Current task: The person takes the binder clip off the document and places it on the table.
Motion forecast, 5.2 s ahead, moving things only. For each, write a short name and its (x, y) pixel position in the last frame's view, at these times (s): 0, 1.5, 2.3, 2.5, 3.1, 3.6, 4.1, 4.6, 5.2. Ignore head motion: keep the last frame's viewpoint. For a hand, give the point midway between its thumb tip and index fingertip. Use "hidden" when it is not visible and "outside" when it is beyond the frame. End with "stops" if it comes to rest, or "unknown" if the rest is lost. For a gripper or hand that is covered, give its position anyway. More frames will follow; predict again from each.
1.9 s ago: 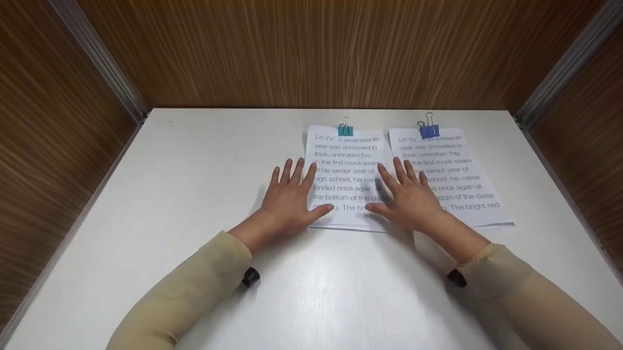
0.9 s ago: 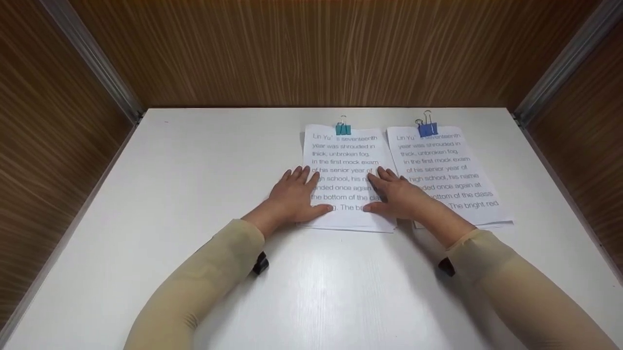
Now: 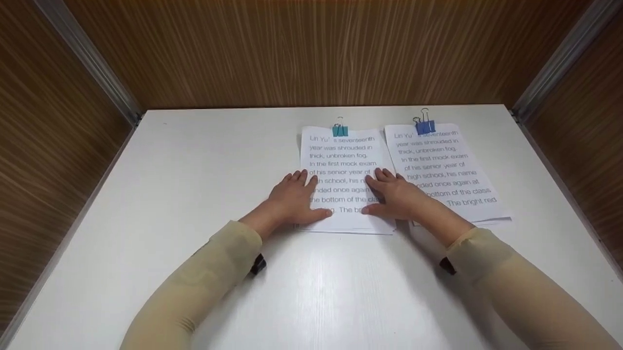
stack of printed white pages: (344, 179) (341, 206) (342, 220) (342, 222) (341, 223) hidden hidden hidden (343, 223)
teal binder clip: (340, 130) (336, 153) (336, 163) stops
right hand: (369, 191) (370, 222) (371, 237) (371, 240) (371, 240) (378, 212) (379, 170) (376, 163) (372, 169)

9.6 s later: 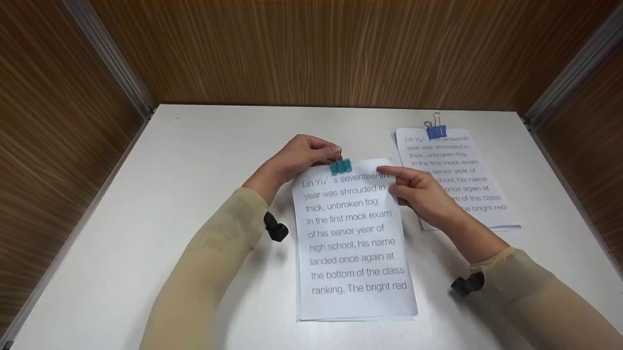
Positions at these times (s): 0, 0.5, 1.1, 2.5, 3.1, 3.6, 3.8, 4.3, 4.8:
stack of printed white pages: (351, 236) (350, 236) (353, 240) (354, 234) (354, 234) (354, 233) (353, 233) (350, 223) (349, 222)
teal binder clip: (341, 166) (340, 166) (322, 150) (229, 172) (229, 174) stops
left hand: (347, 150) (347, 150) (326, 135) (234, 157) (236, 160) (234, 159) (234, 158) (232, 149) (263, 152)
right hand: (388, 177) (387, 177) (388, 180) (392, 176) (392, 176) (391, 176) (390, 176) (389, 169) (389, 163)

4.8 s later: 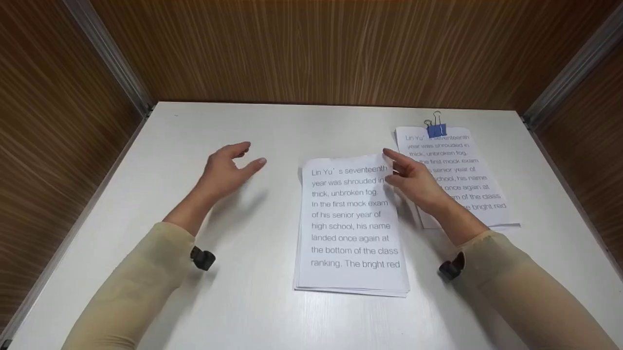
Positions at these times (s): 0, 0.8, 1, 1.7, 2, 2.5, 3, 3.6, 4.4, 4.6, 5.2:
stack of printed white pages: (349, 221) (351, 224) (351, 223) (343, 220) (330, 213) (309, 205) (297, 203) (285, 201) stops
left hand: (263, 150) (328, 220) (329, 226) unknown
right hand: (389, 162) (386, 218) (386, 228) (381, 233) (369, 226) (346, 218) unknown

